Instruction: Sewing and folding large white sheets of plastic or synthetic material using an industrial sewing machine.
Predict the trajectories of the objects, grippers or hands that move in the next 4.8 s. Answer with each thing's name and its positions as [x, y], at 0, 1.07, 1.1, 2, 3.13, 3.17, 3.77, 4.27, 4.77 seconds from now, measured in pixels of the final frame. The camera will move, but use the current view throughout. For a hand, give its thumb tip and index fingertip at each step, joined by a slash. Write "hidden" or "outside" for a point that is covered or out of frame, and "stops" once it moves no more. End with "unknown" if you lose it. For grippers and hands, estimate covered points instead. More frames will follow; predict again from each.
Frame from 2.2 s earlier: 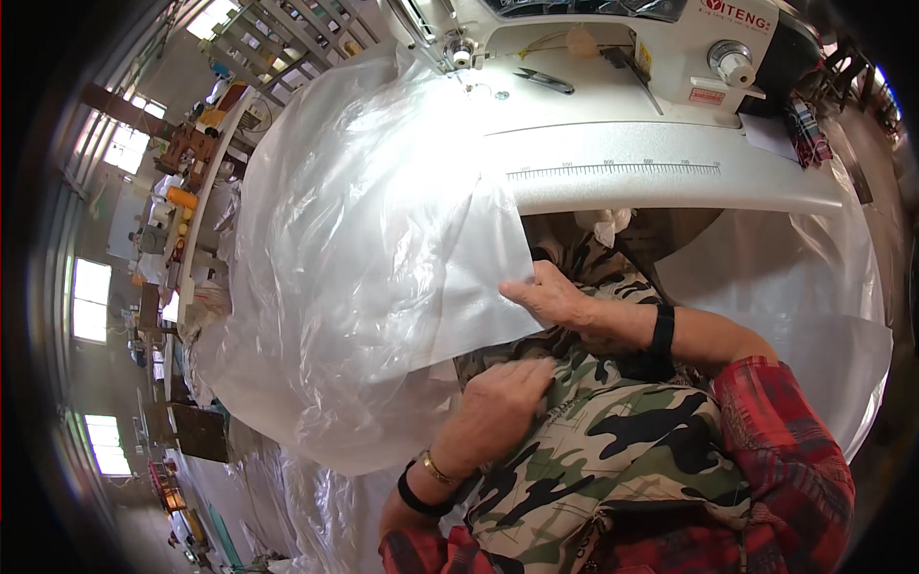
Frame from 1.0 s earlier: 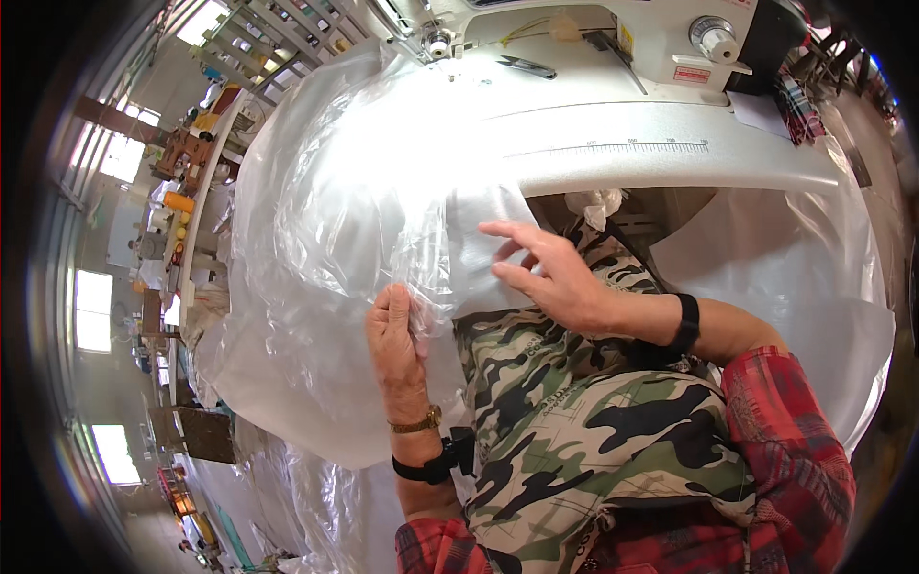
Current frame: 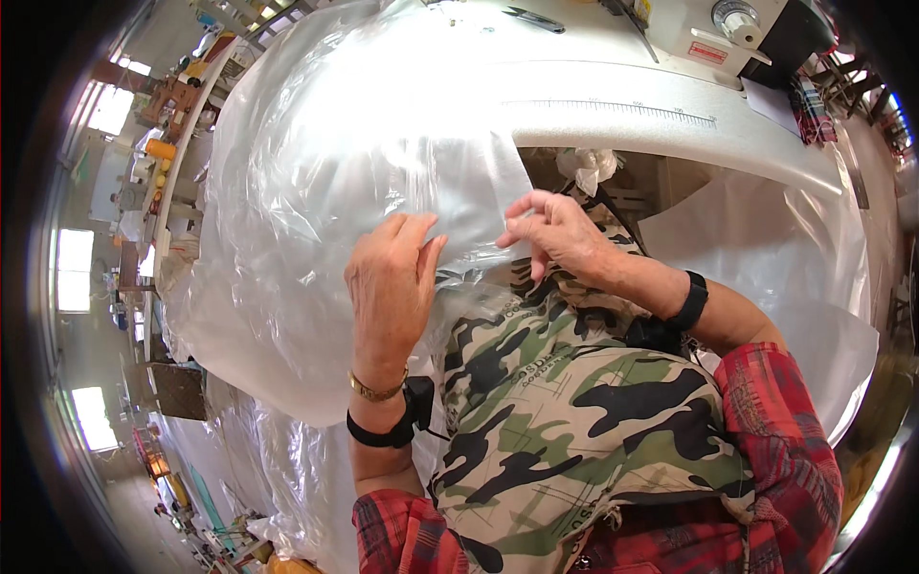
large translucent white plastic sheet: [345, 208] [322, 215] [322, 215] [331, 196] [343, 200] [341, 203] [351, 188] [347, 176] [348, 167]
left hand: [435, 240]/[427, 221] [469, 216]/[466, 178] [471, 216]/[469, 178] [453, 189]/[448, 159] [443, 147]/[439, 158] [444, 147]/[439, 157] [445, 141]/[440, 143] [447, 138]/[442, 130] [450, 146]/[454, 134]
right hand: [509, 225]/[507, 219] [510, 242]/[514, 239] [511, 240]/[514, 238] [473, 204]/[476, 211] [533, 302]/[540, 302] [539, 304]/[546, 300] [494, 202]/[506, 179] [496, 179]/[500, 163] [461, 201]/[447, 170]

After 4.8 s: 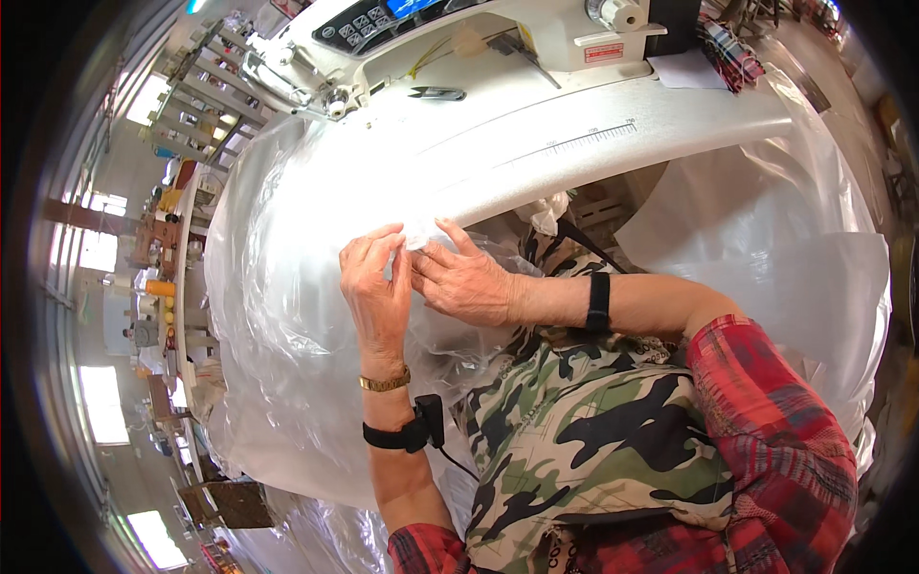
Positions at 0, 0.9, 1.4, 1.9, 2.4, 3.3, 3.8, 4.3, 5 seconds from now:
large translucent white plastic sheet: [323, 294] [334, 298] [337, 313] [333, 312] [332, 314] [338, 318] [334, 318] [340, 323] [333, 347]
left hand: [401, 249]/[399, 239] [426, 245]/[424, 245] [430, 241]/[428, 240] [432, 240]/[428, 238] [431, 241]/[428, 236] [438, 254]/[435, 249] [448, 258]/[444, 250] [473, 305]/[466, 294] [514, 344]/[517, 315]
right hand: [430, 290]/[408, 267] [459, 367]/[444, 339] [508, 296]/[520, 290] [508, 292]/[525, 292] [506, 305]/[524, 307] [487, 315]/[502, 333] [488, 314]/[501, 326] [516, 314]/[529, 307] [511, 322]/[528, 317]

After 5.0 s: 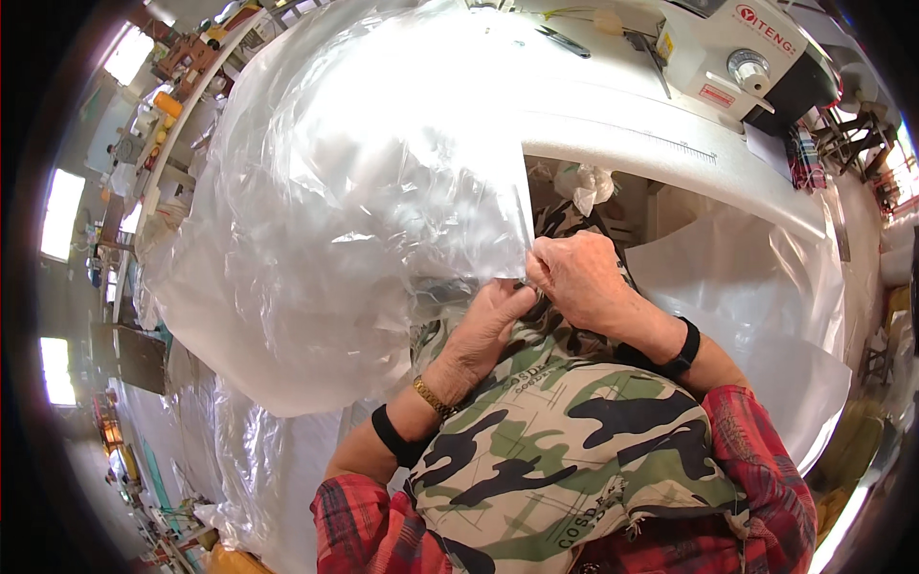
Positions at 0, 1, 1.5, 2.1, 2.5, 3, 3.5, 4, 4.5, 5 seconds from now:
large translucent white plastic sheet: [337, 208] [344, 206] [345, 182] [335, 165] [319, 155] [320, 144] [317, 135] [306, 128] [307, 117] [309, 113]
left hand: [528, 288]/[534, 266] [515, 268]/[518, 256] [514, 297]/[525, 268] [486, 271]/[493, 272] [461, 262]/[464, 268] [448, 206]/[450, 204] [458, 127]/[461, 123] [472, 73]/[464, 79] stops
right hand: [531, 268]/[548, 270] [520, 245]/[543, 257] [498, 241]/[504, 265] [484, 159]/[498, 126] [463, 137]/[479, 96] [454, 125]/[470, 80] [469, 117]/[469, 76] [490, 86]/[480, 73] [484, 69]/[489, 67] [488, 61]/[490, 64]

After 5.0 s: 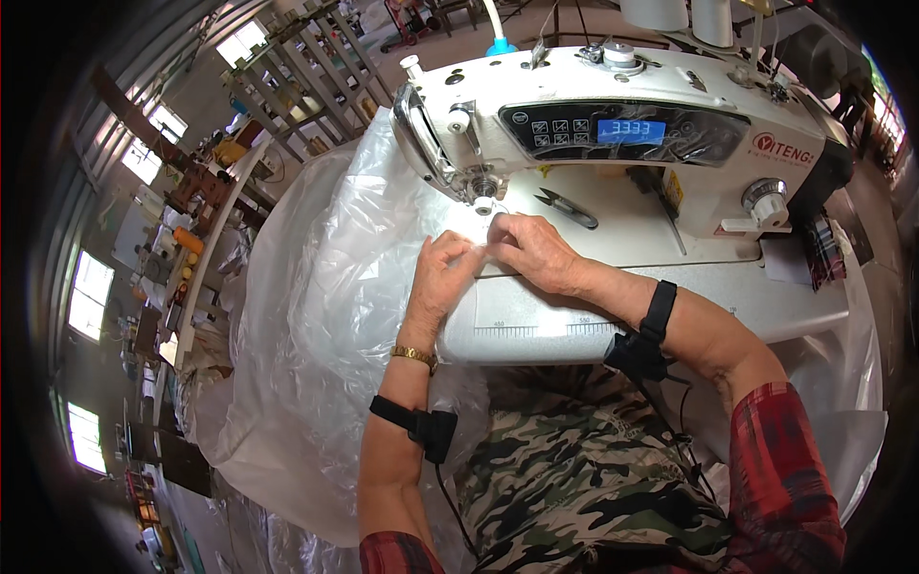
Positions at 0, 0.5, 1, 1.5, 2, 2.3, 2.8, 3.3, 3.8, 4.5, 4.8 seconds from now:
large translucent white plastic sheet: [330, 330] [337, 322] [335, 325] [327, 328] [328, 331] [335, 328] [329, 336] [330, 333] [333, 331] [326, 340] [326, 359]
left hand: [479, 254]/[477, 259] [481, 255]/[479, 260] [476, 263]/[470, 253] [475, 256]/[466, 259] [470, 254]/[467, 252] [475, 266]/[480, 257] [469, 265]/[476, 252] [470, 250]/[472, 243] [473, 243]/[472, 238] [470, 233]/[477, 226] [465, 240]/[480, 223]
right hand: [494, 248]/[497, 245] [488, 254]/[484, 243] [493, 248]/[495, 246] [493, 250]/[502, 248] [494, 249]/[497, 246] [498, 253]/[499, 251] [510, 255]/[504, 255] [509, 250]/[507, 244] [517, 247]/[511, 240] [515, 239]/[510, 232] [526, 235]/[514, 225]

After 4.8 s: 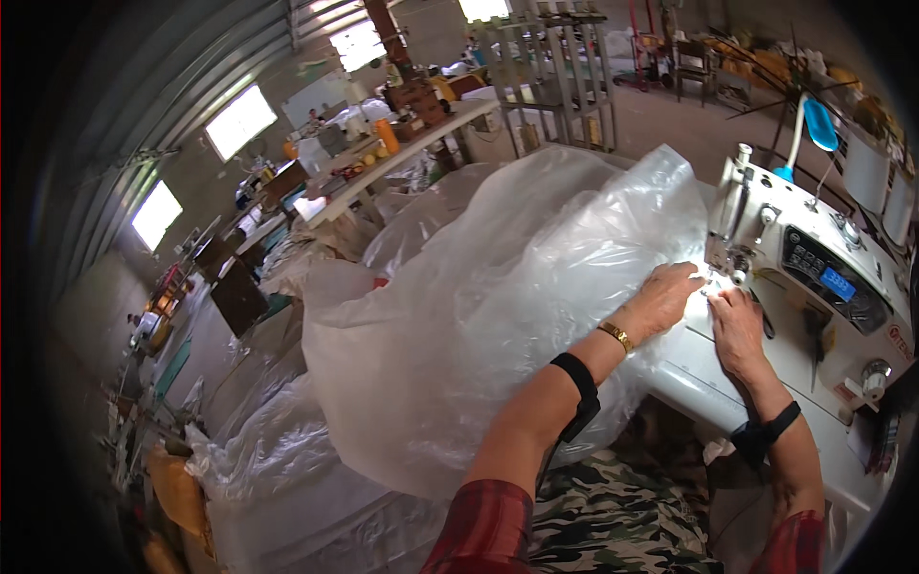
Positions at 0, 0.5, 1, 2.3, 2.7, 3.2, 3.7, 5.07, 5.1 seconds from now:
large translucent white plastic sheet: [503, 309] [492, 318] [498, 319] [489, 317] [494, 312] [538, 321] [557, 364] [544, 370] [538, 372]
left hand: [680, 290]/[696, 284] [542, 269]/[524, 240] [590, 344]/[585, 298] [497, 311]/[476, 265] [521, 307]/[487, 271] [488, 336]/[487, 338] [412, 384]/[410, 380] [608, 413]/[600, 387] [613, 420]/[602, 399]
right hand: [718, 313]/[714, 301] [724, 312]/[719, 295] [721, 310]/[717, 297] [722, 313]/[719, 299] [723, 314]/[720, 298] [710, 316]/[715, 312] [683, 442]/[678, 436] [595, 457]/[590, 466] [593, 456]/[587, 465]

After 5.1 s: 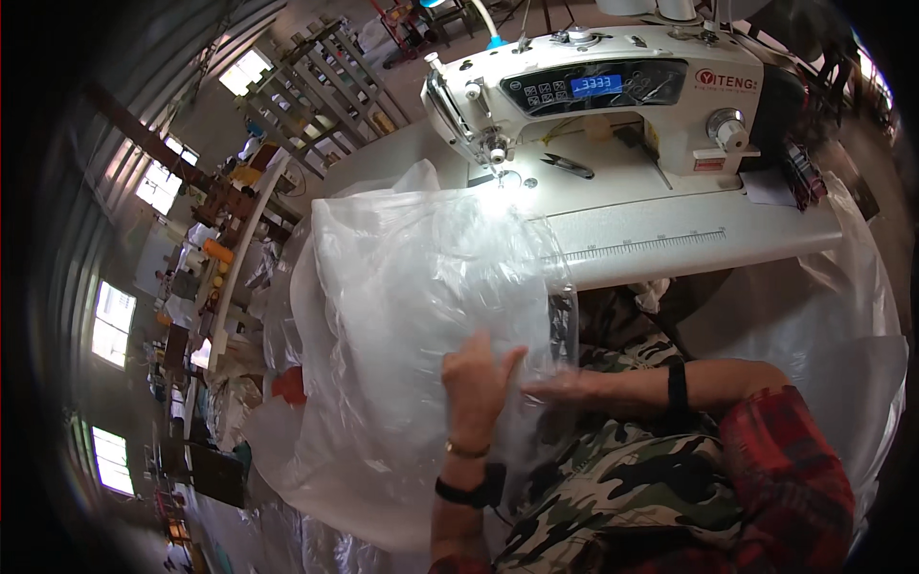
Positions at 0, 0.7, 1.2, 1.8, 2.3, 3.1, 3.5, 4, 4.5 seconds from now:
large translucent white plastic sheet: [416, 352] [418, 352] [410, 359] [413, 359] [413, 364] [418, 362] [400, 368] [402, 375] [402, 346]
left hand: [506, 345]/[483, 335] [466, 378]/[456, 384] [531, 356]/[522, 354] [537, 366]/[530, 364] [532, 380]/[525, 371] [543, 381]/[541, 385] [533, 394]/[532, 385] [539, 408]/[529, 372] [540, 402]/[541, 373]
right hand: [520, 384]/[524, 394] [530, 389]/[526, 397] [536, 389]/[536, 392] [547, 400]/[550, 395] [547, 410]/[554, 407] [551, 431]/[555, 421] [537, 257]/[517, 249] [521, 212]/[517, 213] [514, 226]/[518, 214]

